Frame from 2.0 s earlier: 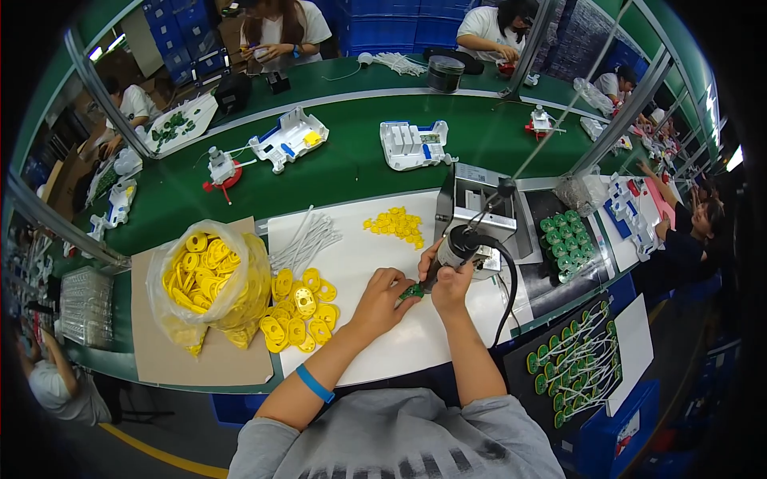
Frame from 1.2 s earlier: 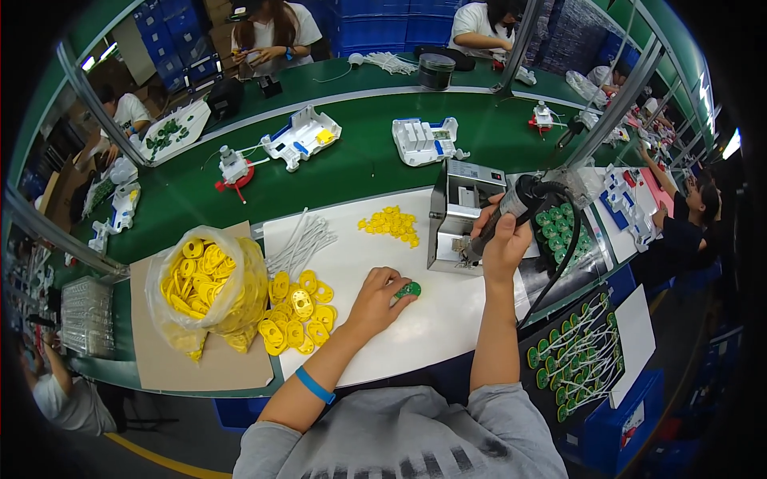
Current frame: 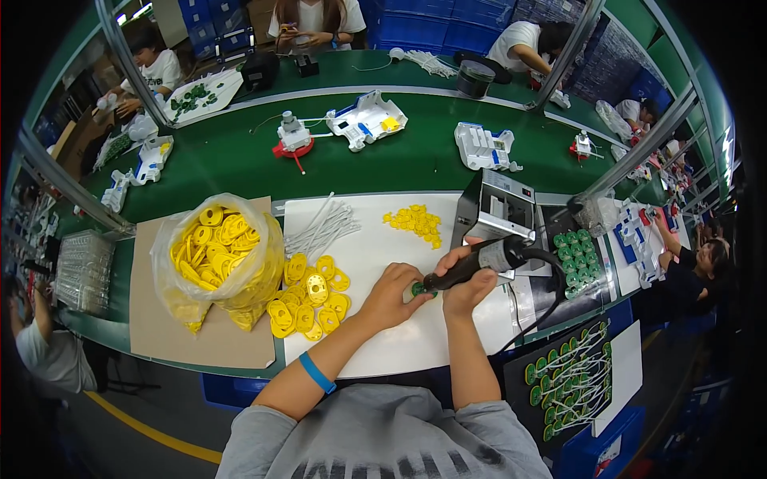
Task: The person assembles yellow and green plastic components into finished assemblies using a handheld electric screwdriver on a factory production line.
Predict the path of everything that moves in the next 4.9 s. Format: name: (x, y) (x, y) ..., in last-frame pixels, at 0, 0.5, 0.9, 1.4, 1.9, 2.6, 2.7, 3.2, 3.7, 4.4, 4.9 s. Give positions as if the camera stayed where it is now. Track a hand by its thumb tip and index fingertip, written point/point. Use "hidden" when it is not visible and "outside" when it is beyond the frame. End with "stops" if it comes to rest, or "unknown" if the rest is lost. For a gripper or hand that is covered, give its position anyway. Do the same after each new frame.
black electric screwdriver: (479, 261) (472, 264) (462, 266) (449, 268) (421, 262) (428, 255) (427, 254) (413, 255) (437, 247) (423, 252) (408, 251)
green circuit board on yellow oval base: (422, 290) (418, 292) (414, 293) (403, 291) (398, 288) (391, 285) (389, 286) (383, 286) (384, 288) (383, 288) (377, 287)
left hand: (425, 298)/(420, 282) (409, 293)/(414, 286) (406, 293)/(411, 288) (408, 302)/(412, 272) (403, 302)/(399, 255) (397, 299)/(386, 241) (395, 299)/(383, 242) (390, 298)/(378, 242) (382, 291)/(383, 284) (379, 291)/(381, 285) (382, 299)/(376, 251)

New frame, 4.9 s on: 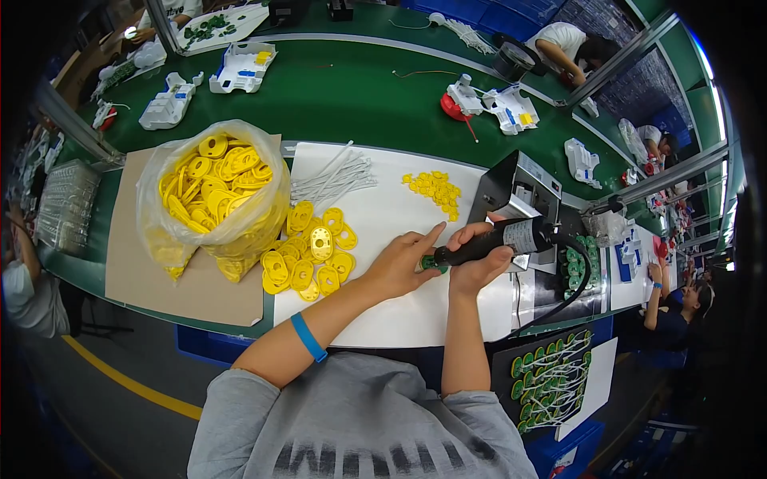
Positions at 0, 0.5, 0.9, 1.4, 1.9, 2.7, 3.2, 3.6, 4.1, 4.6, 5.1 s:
black electric screwdriver: (503, 239) (500, 242) (483, 238) (511, 247) (510, 251) (513, 255) (505, 254) (495, 249) (486, 250) (466, 242) (532, 251)
green circuit board on yellow oval base: (434, 263) (430, 262) (426, 261) (428, 263) (434, 266) (433, 268) (431, 269) (425, 267) (423, 267) (419, 269) (431, 275)
left hand: (435, 276)/(443, 224) (431, 274)/(436, 219) (430, 274)/(433, 217) (427, 270)/(432, 254) (427, 269)/(433, 262) (428, 272)/(433, 265) (427, 276)/(435, 263) (427, 279)/(435, 227) (427, 279)/(432, 225) (427, 281)/(430, 225) (429, 283)/(439, 260)
right hand: (510, 255)/(488, 214) (498, 254)/(481, 214) (477, 253)/(464, 215) (517, 264)/(498, 217) (518, 270)/(499, 220) (522, 277)/(501, 227) (511, 276)/(494, 227) (495, 271)/(477, 226) (482, 273)/(467, 232) (460, 271)/(450, 232) (500, 257)/(527, 237)

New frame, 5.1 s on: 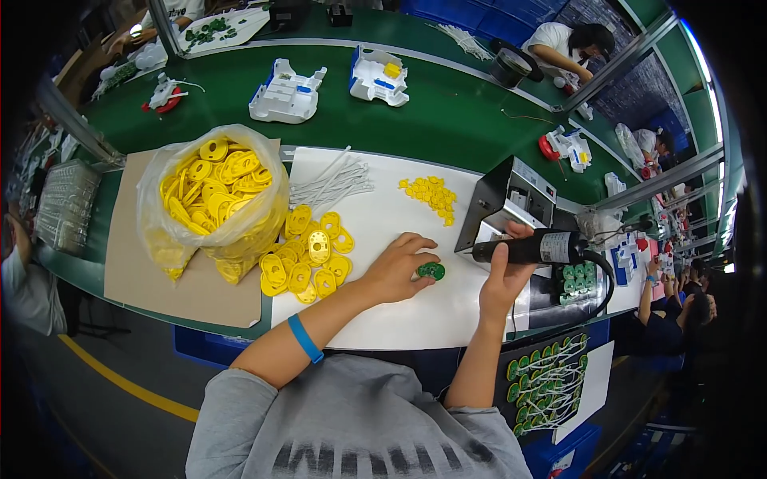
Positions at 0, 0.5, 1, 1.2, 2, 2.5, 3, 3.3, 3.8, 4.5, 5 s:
green circuit board on yellow oval base: (431, 271) hidden hidden hidden (417, 228) (443, 243) (452, 244) (454, 245) (457, 248) (467, 260) (503, 300)
short white cable: hidden hidden hidden hidden (457, 259) (473, 266) (475, 266) (478, 268) (482, 278) (476, 269) (519, 314)
left hand: (430, 279)/(439, 255) (419, 273)/(424, 255) (414, 271)/(417, 255) (408, 275)/(416, 262) (426, 242)/(422, 207) (446, 257)/(451, 222) (454, 259)/(459, 225) (456, 259)/(460, 225) (459, 261)/(463, 227) (468, 275)/(480, 249) (515, 308)/(523, 293)
right hand: (501, 248)/(528, 228) (378, 237)/(381, 233) (320, 196)/(317, 189) (315, 202)/(312, 194) (458, 263)/(458, 259) (476, 273)/(476, 270) (479, 274)/(479, 272) (483, 276)/(482, 273) (482, 282)/(482, 278) (477, 271)/(475, 270) (494, 316)/(508, 310)

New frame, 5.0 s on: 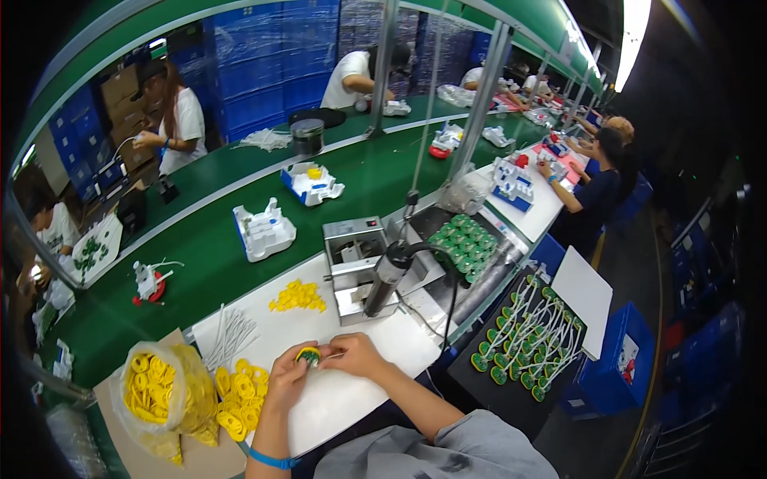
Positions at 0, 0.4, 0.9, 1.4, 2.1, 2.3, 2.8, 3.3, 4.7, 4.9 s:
green circuit board on yellow oval base: (308, 357) (312, 361) (389, 387) (538, 386) hidden hidden hidden hidden hidden hidden
short white cable: (332, 356) (341, 369) (411, 394) (551, 369) hidden hidden hidden hidden hidden hidden
yellow oval plastic cover: hidden hidden hidden hidden hidden hidden (196, 397) (231, 384) (271, 368) (271, 370)
small yellow plastic button: hidden hidden hidden hidden hidden (244, 325) (266, 345) (290, 364) (274, 367) (274, 368)
left hand: (305, 361)/(315, 343) (303, 367)/(310, 348) (376, 398)/(376, 366) (402, 389)/(402, 367) (350, 442)/(351, 421) (321, 459)/(326, 441) (205, 408)/(194, 399) (231, 385)/(222, 369) (278, 376)/(264, 342) (278, 378)/(264, 343)
right hand: (320, 367)/(332, 355) (341, 372)/(355, 352) (404, 394)/(409, 383) (543, 382)/(541, 384) (297, 375)/(294, 362) (251, 351)/(250, 336) (254, 369)/(250, 362) (289, 367)/(290, 364) (275, 369)/(279, 362) (278, 370)/(282, 363)

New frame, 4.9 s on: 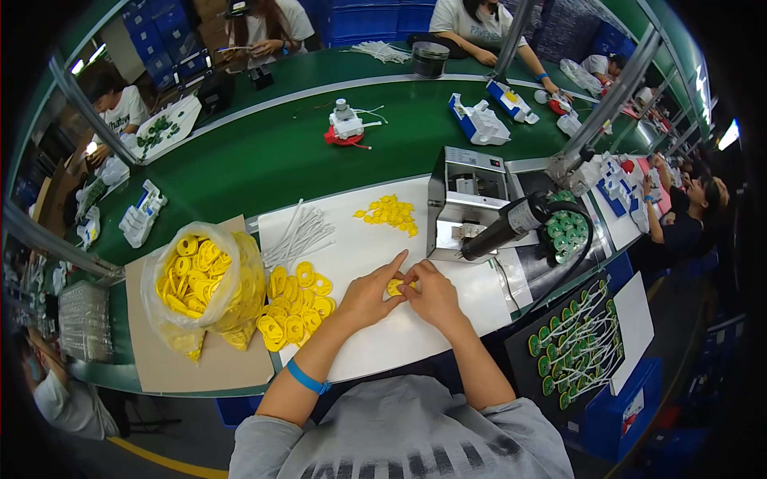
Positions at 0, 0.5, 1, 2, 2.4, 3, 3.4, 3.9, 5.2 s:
yellow oval plastic cover: (398, 287) (408, 294) (393, 278) (375, 283) stops
panel of green circuit boards: (567, 230) (567, 230) (644, 226) (706, 239) (675, 393) (530, 397) (469, 404) (397, 417) (438, 314)
left hand: (403, 300)/(406, 251) (486, 309)/(493, 256) (498, 297)/(507, 250) (564, 368)/(566, 353) (582, 319)/(605, 338) (514, 386)/(505, 364) (432, 389)/(438, 379) (367, 396)/(384, 367) (436, 323)/(439, 300)
right hand: (404, 289)/(412, 282) (493, 308)/(497, 294) (635, 240)/(640, 232) (706, 263)/(708, 255) (699, 368)/(701, 352) (591, 362)/(565, 347) (531, 390)/(501, 375) (452, 383)/(427, 380) (479, 301)/(495, 285)

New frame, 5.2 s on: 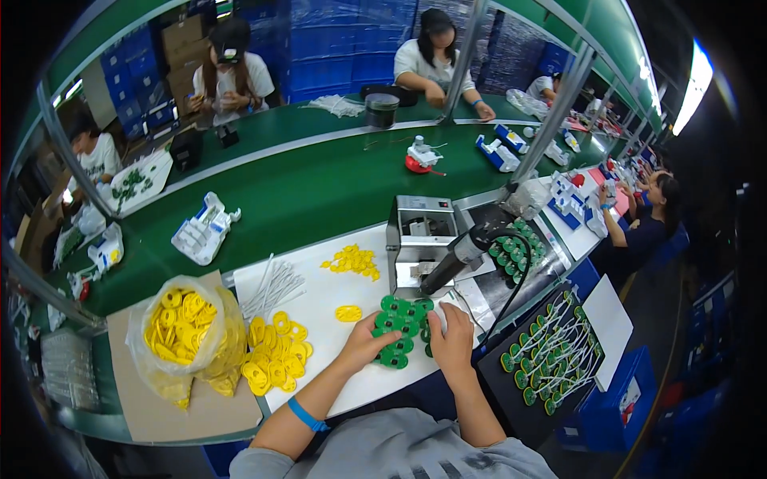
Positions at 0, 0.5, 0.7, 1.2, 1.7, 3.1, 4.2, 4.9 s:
panel of green circuit boards: (400, 329) (483, 365) (486, 365) (482, 353) (440, 338) (361, 317) (374, 310) (421, 310)
strip of green circuit boards: (428, 334) hidden hidden hidden hidden (422, 310) stops
left hand: (399, 336)/(400, 319) (478, 384)/(475, 374) (478, 386)/(476, 373) (472, 379)/(475, 365) (441, 352)/(439, 319) (364, 321)/(365, 313) (375, 315)/(377, 306) (416, 322)/(416, 309)
right hand: (430, 316)/(441, 303) (485, 339)/(487, 348) (491, 345)/(489, 353) (484, 327)/(478, 352) (451, 305)/(458, 306) (379, 287)/(369, 313) (384, 290)/(385, 303) (429, 286)/(421, 309)

